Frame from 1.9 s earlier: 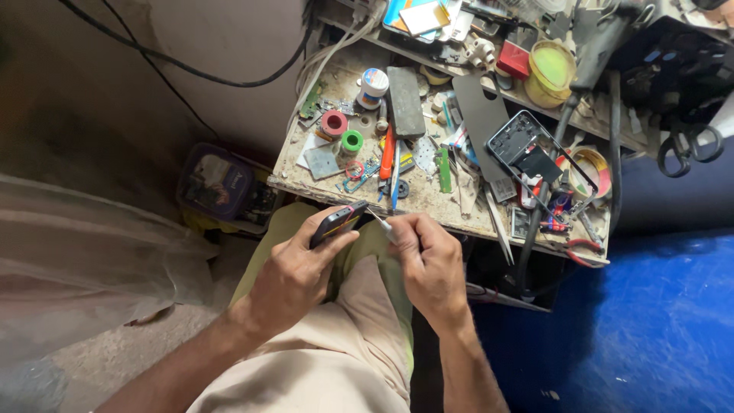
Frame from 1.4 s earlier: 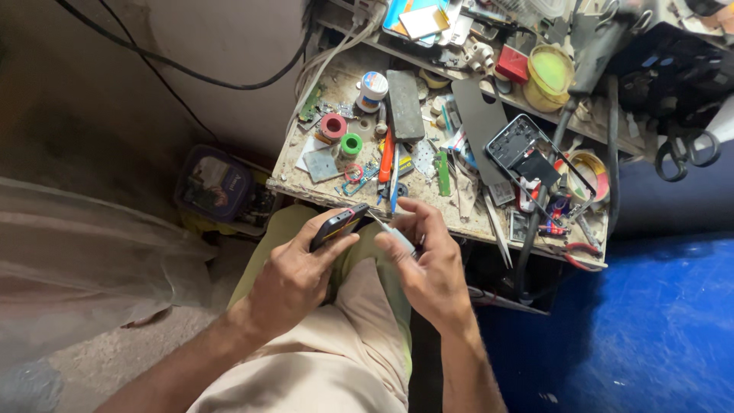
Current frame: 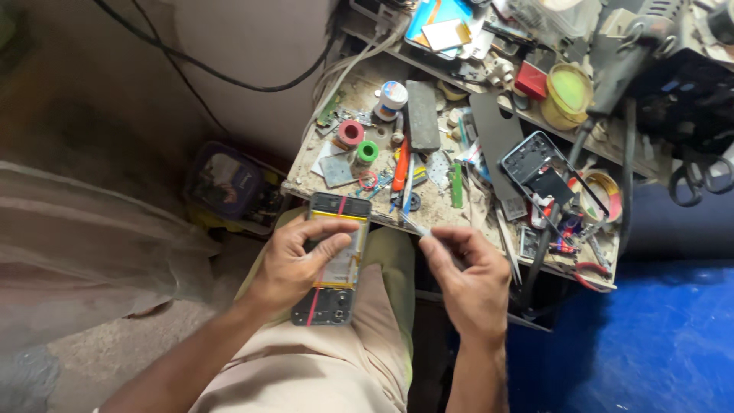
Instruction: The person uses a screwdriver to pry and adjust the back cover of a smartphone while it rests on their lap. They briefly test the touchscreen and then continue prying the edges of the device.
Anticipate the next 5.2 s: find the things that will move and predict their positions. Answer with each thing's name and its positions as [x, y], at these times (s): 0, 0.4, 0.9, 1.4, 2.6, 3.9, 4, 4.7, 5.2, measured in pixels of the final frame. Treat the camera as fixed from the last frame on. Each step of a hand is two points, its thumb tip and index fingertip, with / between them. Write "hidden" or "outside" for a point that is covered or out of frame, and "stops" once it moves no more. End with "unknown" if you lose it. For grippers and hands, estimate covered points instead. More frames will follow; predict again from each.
smartphone with exposed battery: [333, 259] [341, 264] [340, 263] [341, 260] [341, 229] [342, 233] [344, 232] [345, 236] [346, 238]
precision screwdriver: [428, 235] [392, 257] [394, 261] [401, 240] [385, 236] [392, 248] [386, 242] stops
left hand: [345, 241]/[354, 230] [353, 241]/[364, 237] [355, 245]/[363, 240] [354, 250]/[364, 231] [334, 264]/[357, 233] stops
right hand: [427, 241]/[433, 231] [391, 265]/[395, 250] [386, 266]/[391, 253] [392, 240]/[400, 224] [380, 242]/[391, 226] [376, 255]/[392, 236] [384, 245]/[389, 242] [393, 241]/[391, 243] [391, 246]/[389, 244]

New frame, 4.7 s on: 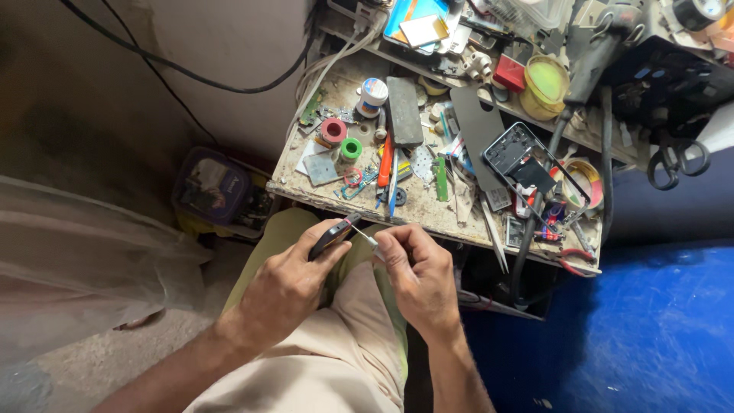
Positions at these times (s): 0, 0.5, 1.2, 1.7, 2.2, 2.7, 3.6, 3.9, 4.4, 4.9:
smartphone with exposed battery: [331, 236] [333, 238] [335, 240] [331, 240] [319, 228] [320, 229] [339, 262] [338, 266] [335, 266] [329, 263]
precision screwdriver: [376, 244] [374, 243] [377, 247] [375, 245] [433, 213] [430, 211] [406, 245] [393, 254] [387, 253] [367, 310]
left hand: [321, 264]/[346, 239] [325, 266]/[348, 241] [325, 269]/[347, 242] [325, 265]/[346, 240] [307, 267]/[333, 234] [309, 268]/[335, 234] [353, 235]/[364, 230] [351, 236]/[365, 235] [346, 229]/[360, 231] [339, 229]/[350, 230]
right hand: [380, 239]/[378, 242] [378, 245]/[376, 243] [380, 244]/[381, 252] [370, 253]/[376, 248] [419, 208]/[432, 200] [413, 206]/[425, 197] [402, 252]/[405, 240] [379, 262]/[384, 247] [375, 258]/[379, 243] [349, 318]/[356, 300]

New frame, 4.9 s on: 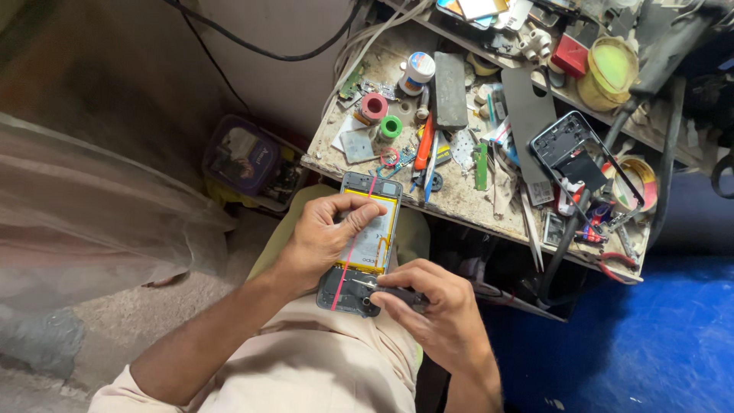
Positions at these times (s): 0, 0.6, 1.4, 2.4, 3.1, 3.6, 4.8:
smartphone with exposed battery: [360, 243] [359, 243] [362, 253] [362, 251] [361, 252] [360, 252] [366, 212]
precision screwdriver: [396, 294] [403, 269] [406, 246] [425, 250] [425, 252] [426, 252] [408, 227]
left hand: [373, 209]/[383, 211] [370, 212]/[378, 215] [374, 227]/[384, 224] [375, 232]/[381, 229] [376, 232]/[382, 232] [376, 233]/[382, 231] [366, 247]/[375, 232]
right hand: [377, 300]/[386, 283] [393, 279]/[401, 263] [402, 250]/[403, 240] [417, 257]/[426, 242] [417, 259]/[424, 244] [418, 259]/[425, 243] [399, 228]/[414, 219]

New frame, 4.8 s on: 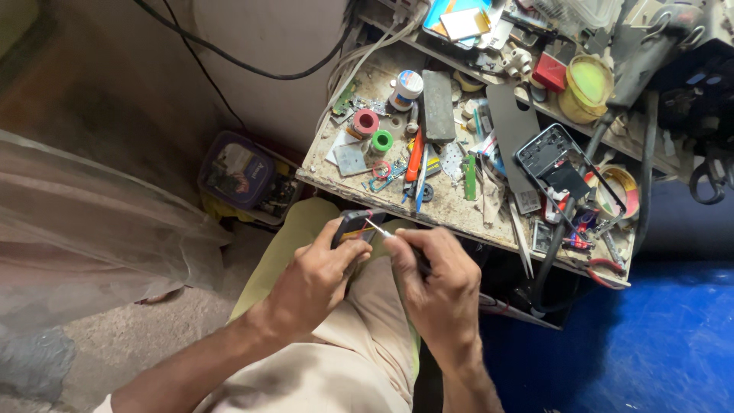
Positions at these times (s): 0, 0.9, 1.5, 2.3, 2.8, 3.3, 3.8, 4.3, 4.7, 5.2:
smartphone with exposed battery: [357, 227] [353, 233] [353, 235] [355, 238] [355, 237] [333, 280] [333, 283] [335, 279] [337, 274] [341, 265]
precision screwdriver: [397, 241] [387, 248] [391, 252] [395, 261] [396, 259] [395, 270] [389, 269] [387, 267] [391, 264] [368, 254]
left hand: [358, 261]/[366, 247] [351, 264]/[358, 246] [350, 267]/[356, 249] [352, 268]/[356, 250] [352, 268]/[356, 250] [339, 242]/[351, 249] [340, 244]/[355, 248] [342, 239]/[355, 245] [346, 247]/[359, 239] [347, 261]/[356, 243]
right hand: [389, 242]/[402, 233] [387, 248]/[388, 243] [383, 257]/[388, 250] [383, 268]/[395, 237] [386, 259]/[394, 249] [381, 275]/[389, 258] [371, 273]/[381, 253] [373, 272]/[381, 253] [376, 270]/[386, 251] [352, 256]/[363, 239]

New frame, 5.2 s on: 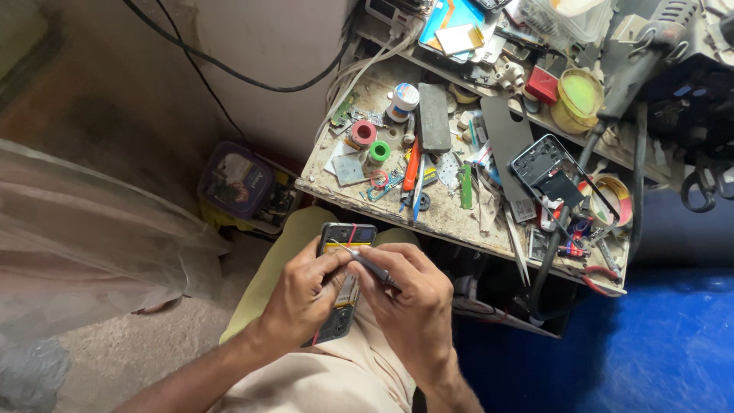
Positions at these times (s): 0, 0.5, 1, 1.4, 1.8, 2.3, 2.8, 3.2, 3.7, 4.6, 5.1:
smartphone with exposed battery: [342, 275] [342, 242] [342, 244] [341, 245] [342, 244] [340, 245] [341, 246] [342, 245] [328, 243] [324, 244] [319, 284]
precision screwdriver: [369, 264] [367, 266] [362, 266] [361, 268] [369, 274] [361, 270] [363, 272] [369, 275] [441, 211] [428, 175] [467, 221]
orange utility knife: [412, 165] [412, 165] [412, 165] [412, 165] [412, 165] [412, 165] [412, 165] [412, 165] [412, 165] [398, 160] [400, 162]
blue and silver tweezers: [419, 187] [419, 187] [419, 187] [419, 187] [419, 187] [419, 187] [419, 187] [419, 187] [419, 187] [399, 184] [400, 187]
left hand: [348, 271]/[357, 254] [342, 271]/[354, 254] [330, 283]/[348, 254] [331, 280]/[349, 251] [331, 279]/[350, 250] [330, 278]/[349, 251] [331, 277]/[349, 252] [331, 277]/[348, 250] [317, 280]/[339, 252] [315, 276]/[336, 250] [326, 273]/[341, 255]
right hand: [354, 267]/[364, 250] [354, 268]/[363, 251] [359, 268]/[364, 261] [359, 274]/[364, 263] [359, 278]/[372, 266] [360, 268]/[365, 265] [365, 267]/[365, 268] [355, 278]/[364, 264] [426, 210]/[436, 189] [406, 187]/[418, 184] [455, 220]/[465, 209]

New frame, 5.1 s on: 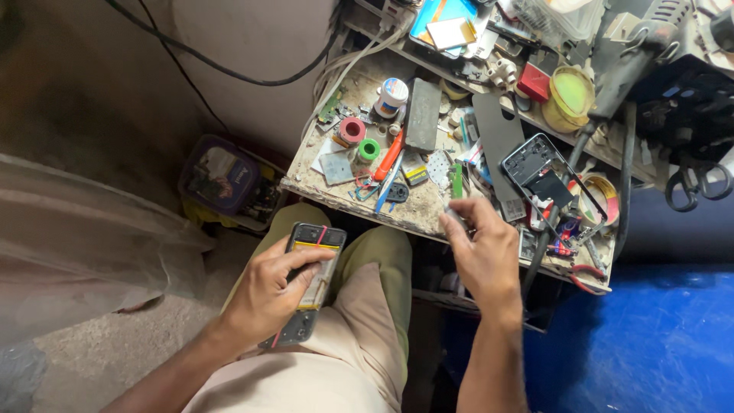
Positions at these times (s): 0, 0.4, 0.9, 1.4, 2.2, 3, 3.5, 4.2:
smartphone with exposed battery: [307, 282] [311, 285] [327, 288] [327, 289] [325, 280] [328, 247] stops
precision screwdriver: [456, 218] [452, 223] [377, 271] [368, 276] [395, 269] [374, 260] [373, 257] [380, 263]
left hand: [314, 271]/[329, 253] [321, 269]/[333, 254] [335, 267]/[347, 259] [334, 265]/[345, 260] [337, 270]/[343, 252] [321, 279]/[342, 252] stops
right hand: [444, 217]/[454, 206] [436, 217]/[442, 205] [380, 278]/[380, 267] [369, 282]/[370, 270] [384, 269]/[392, 260] [373, 262]/[381, 254] stops

